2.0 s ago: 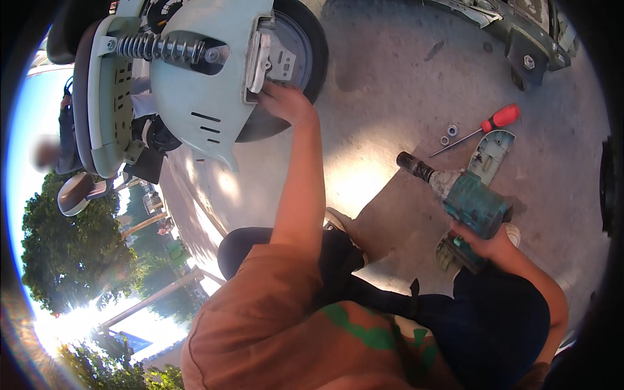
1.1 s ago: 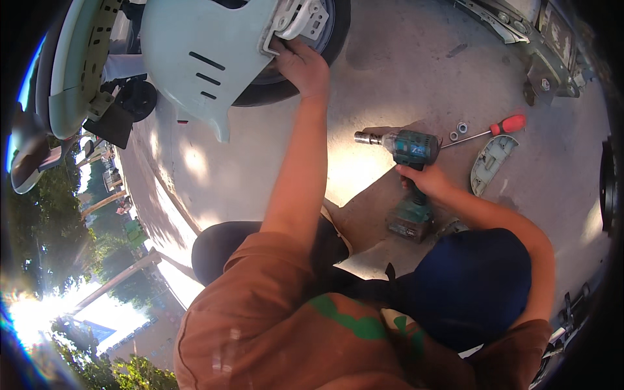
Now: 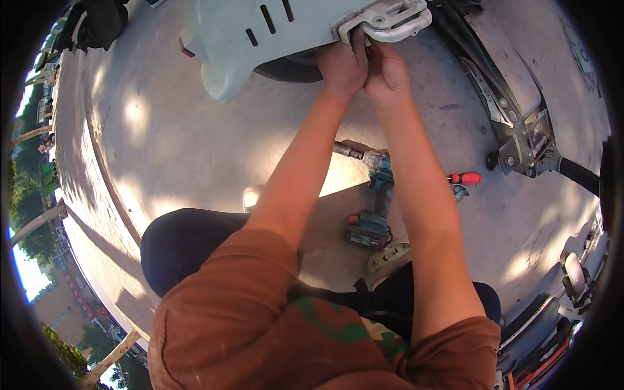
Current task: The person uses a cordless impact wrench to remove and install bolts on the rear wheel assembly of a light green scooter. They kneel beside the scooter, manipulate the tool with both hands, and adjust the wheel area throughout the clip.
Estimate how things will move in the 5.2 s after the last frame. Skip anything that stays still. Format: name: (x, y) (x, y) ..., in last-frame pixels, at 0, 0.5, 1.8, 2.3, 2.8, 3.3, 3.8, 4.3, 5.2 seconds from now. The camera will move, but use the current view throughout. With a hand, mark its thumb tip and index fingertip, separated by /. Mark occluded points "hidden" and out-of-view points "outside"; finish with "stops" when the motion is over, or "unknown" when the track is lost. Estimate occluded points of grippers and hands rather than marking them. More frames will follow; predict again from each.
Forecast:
right hand: (376, 29)/(361, 22) (371, 34)/(368, 24) (373, 35)/(369, 23) (374, 35)/(372, 22) (373, 34)/(369, 21) (374, 34)/(371, 21) (374, 33)/(370, 21) (374, 34)/(371, 20) (374, 38)/(375, 25)

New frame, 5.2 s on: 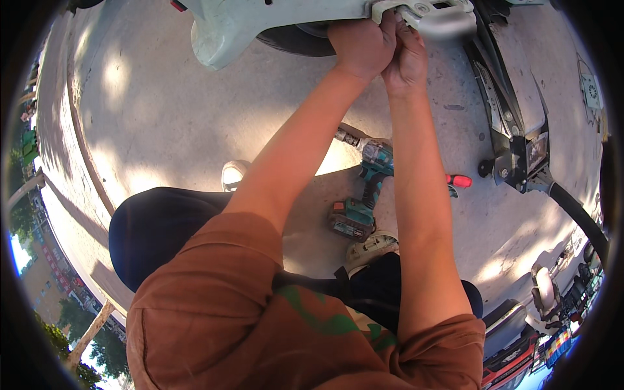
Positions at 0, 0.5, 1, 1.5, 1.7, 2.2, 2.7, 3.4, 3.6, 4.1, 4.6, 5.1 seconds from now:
left hand: (384, 19)/(374, 14) (386, 15)/(374, 3) (387, 16)/(374, 3) (387, 14)/outside (388, 17)/(379, 5) (390, 15)/(380, 5) (387, 15)/(373, 4) (387, 16)/(374, 1) (386, 14)/(373, 2) (387, 18)/outside (388, 14)/outside (388, 15)/outside

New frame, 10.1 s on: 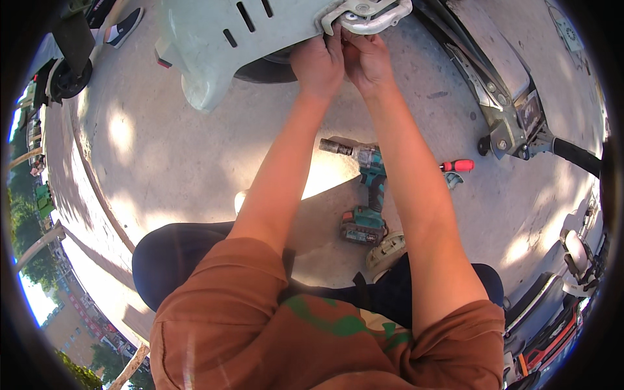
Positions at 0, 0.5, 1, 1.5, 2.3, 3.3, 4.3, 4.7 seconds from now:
left hand: (341, 26)/(328, 17) (336, 24)/(325, 21) (337, 25)/(325, 11) (337, 25)/(327, 20) (336, 24)/(327, 21) (328, 20)/(322, 20) (311, 25)/(321, 35) (328, 24)/(320, 19)

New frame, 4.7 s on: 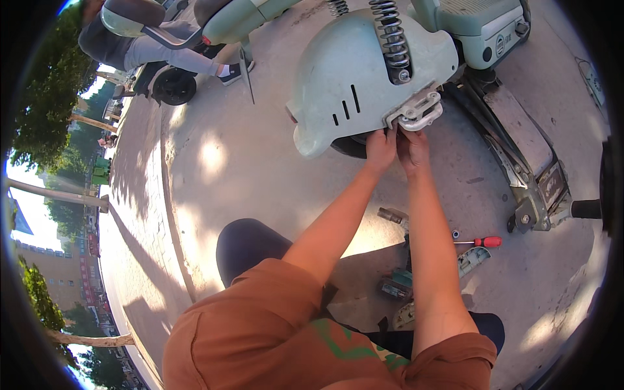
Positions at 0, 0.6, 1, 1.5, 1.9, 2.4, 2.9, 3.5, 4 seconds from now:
left hand: (396, 121)/(392, 115) (400, 125)/(397, 130) (400, 123)/(399, 120) (399, 121)/(392, 115) (403, 127)/(397, 125) (401, 127)/(395, 129) (394, 119)/(397, 127) (398, 121)/(393, 120) (393, 119)/(395, 122)

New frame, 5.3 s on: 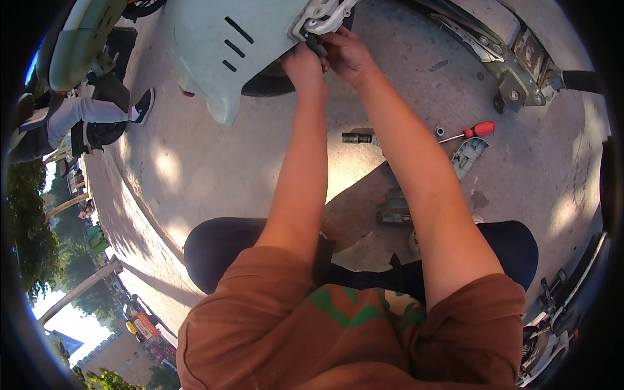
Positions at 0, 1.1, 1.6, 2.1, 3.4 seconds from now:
left hand: (301, 33)/(309, 36) (304, 32)/(299, 29) (305, 34)/(314, 41) (294, 41)/(302, 47) (283, 39)/(295, 30)
right hand: (320, 32)/(315, 27) (319, 30)/(313, 23) (320, 33)/(315, 27) (314, 34)/(310, 27) (342, 41)/(330, 37)

